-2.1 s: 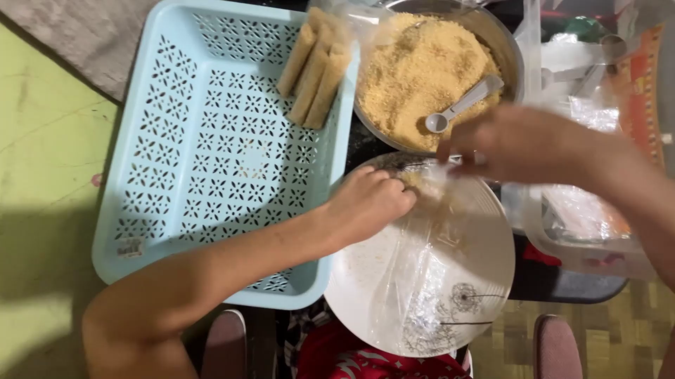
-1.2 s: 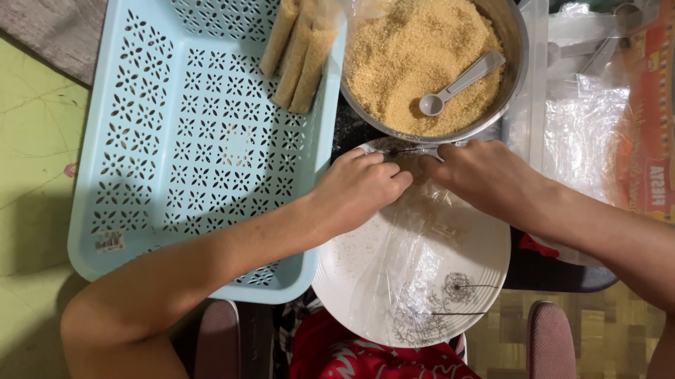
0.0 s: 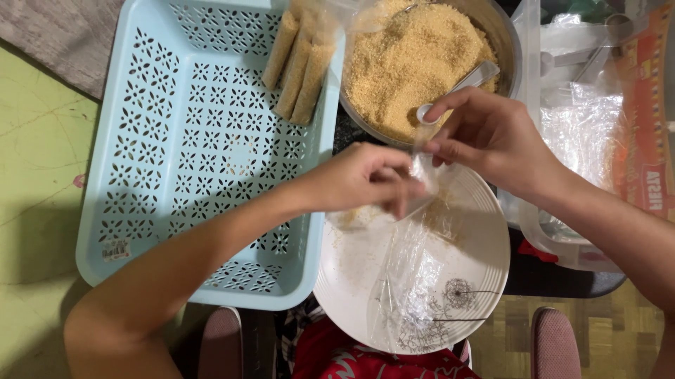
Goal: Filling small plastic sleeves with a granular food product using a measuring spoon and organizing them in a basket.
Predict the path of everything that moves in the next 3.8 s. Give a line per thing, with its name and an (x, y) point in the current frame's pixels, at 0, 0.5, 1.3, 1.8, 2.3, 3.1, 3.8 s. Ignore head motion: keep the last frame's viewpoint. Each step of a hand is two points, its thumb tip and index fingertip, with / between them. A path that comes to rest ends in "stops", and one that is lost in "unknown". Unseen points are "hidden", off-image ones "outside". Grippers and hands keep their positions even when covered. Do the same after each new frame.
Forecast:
small clear plastic sleeve: (418, 184) (415, 189) (399, 186) (395, 190) (401, 193) (396, 194) (406, 193)
left hand: (420, 193)/(422, 196) (409, 159)/(435, 165) (411, 171)/(422, 146) (408, 173)/(420, 149) (418, 185)/(422, 167) (419, 192)/(420, 182) (415, 192)/(423, 179)
right hand: (430, 153)/(427, 124) (440, 130)/(440, 102) (417, 165)/(412, 148) (419, 158)/(420, 157) (419, 145)/(421, 147) (417, 195)/(425, 179) (465, 88)/(456, 75)

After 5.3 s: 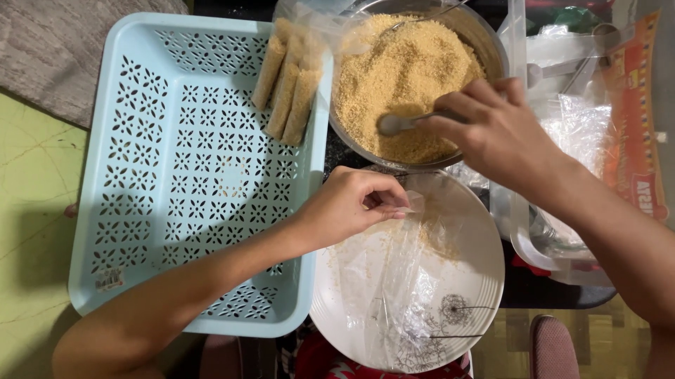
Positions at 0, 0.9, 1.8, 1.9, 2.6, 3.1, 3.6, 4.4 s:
grey plastic measuring spoon: (420, 120) (436, 126) (458, 140) (459, 147) (448, 158) (444, 162) (444, 127) (438, 133)
small clear plastic sleeve: (399, 212) (398, 206) stops
left hand: (406, 214)/(408, 205) (406, 217)/(407, 203) (405, 209)/(408, 188) (406, 209)/(405, 190) (405, 208)/(403, 196) (405, 207)/(405, 192) stops
right hand: (460, 126)/(422, 121) (457, 124)/(437, 124) (476, 142)/(460, 132) (477, 148)/(459, 140) (472, 139)/(455, 145) (461, 138)/(457, 151) (470, 119)/(460, 119) (446, 137)/(427, 123)

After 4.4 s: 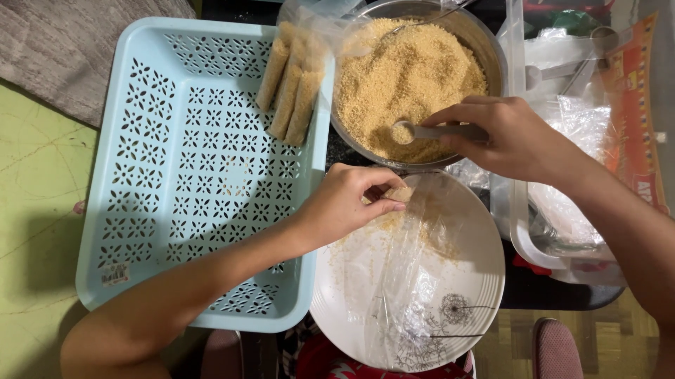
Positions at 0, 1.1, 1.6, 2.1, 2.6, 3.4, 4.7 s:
grey plastic measuring spoon: (436, 133) (439, 157) (431, 163) (445, 107) (437, 128) (444, 157) (441, 118)
right hand: (444, 138)/(426, 124) (448, 151)/(434, 146) (454, 145)/(436, 158) (454, 111)/(449, 92) (438, 135)/(430, 122) (454, 165)/(439, 147) (461, 114)/(447, 109)

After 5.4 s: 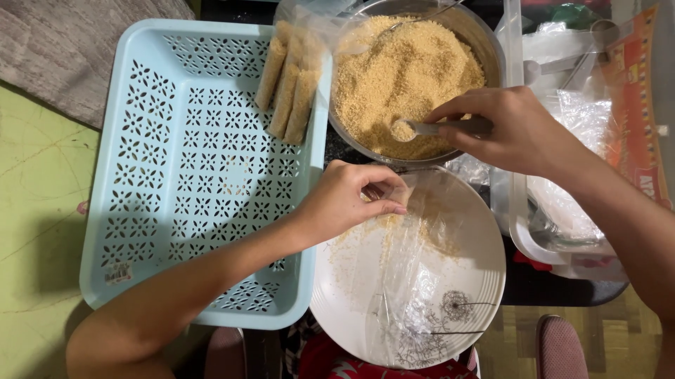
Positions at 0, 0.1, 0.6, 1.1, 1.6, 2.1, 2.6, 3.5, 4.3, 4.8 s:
grey plastic measuring spoon: (436, 128) (442, 128) (442, 156) (434, 161) (431, 163) (433, 120) (440, 123) (427, 161) (426, 124) (432, 127)
right hand: (445, 132)/(428, 119) (442, 141)/(427, 123) (452, 161)/(438, 153) (445, 159)/(438, 153) (446, 158)/(438, 154) (464, 110)/(414, 111) (441, 133)/(426, 117) (439, 157)/(428, 151) (445, 122)/(427, 113) (433, 133)/(425, 121)

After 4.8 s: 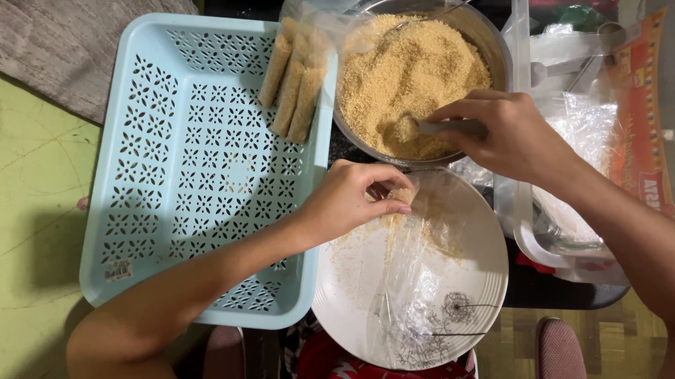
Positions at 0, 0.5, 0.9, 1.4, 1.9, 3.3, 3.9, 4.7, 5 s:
grey plastic measuring spoon: (439, 127) (446, 150) (442, 158) (433, 163) (435, 141) (448, 158) (443, 159) (434, 187) (440, 200)
right hand: (439, 134)/(432, 121) (451, 158)/(435, 142) (452, 160)/(436, 151) (449, 157)/(436, 155) (456, 141)/(445, 134) (455, 165)/(441, 151) (460, 160)/(445, 149) (440, 190)/(425, 176) (435, 192)/(416, 185)

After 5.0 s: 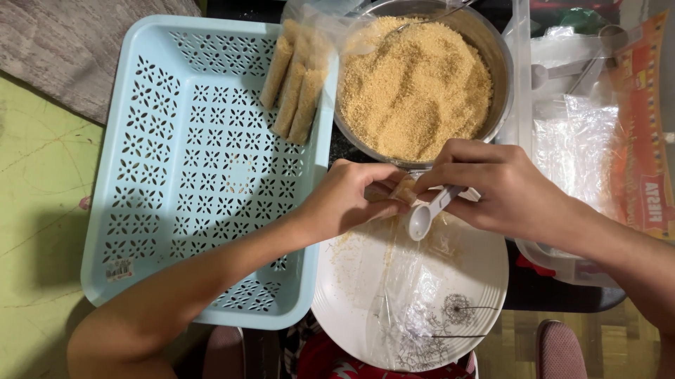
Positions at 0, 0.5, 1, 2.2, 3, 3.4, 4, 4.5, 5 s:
grey plastic measuring spoon: (439, 202) (457, 206) (500, 185) (430, 133) (456, 150) (454, 158) (449, 162) (443, 160) (437, 162)
small clear plastic sleeve: (404, 193) (409, 196) (416, 199) (400, 212) stops
left hand: (412, 216)/(419, 189) (407, 222)/(407, 214) (395, 235)/(405, 217) (411, 222)/(419, 194) (411, 218)/(414, 201) (412, 227)/(407, 207) (413, 226)/(408, 206) (413, 226)/(411, 203) (413, 227)/(415, 201)
right hand: (434, 193)/(415, 187) (434, 192)/(426, 184) (461, 162)/(455, 162) (437, 139)/(419, 125) (470, 155)/(459, 132) (473, 159)/(460, 149) (467, 160)/(455, 154) (469, 143)/(453, 152) (465, 145)/(449, 154)

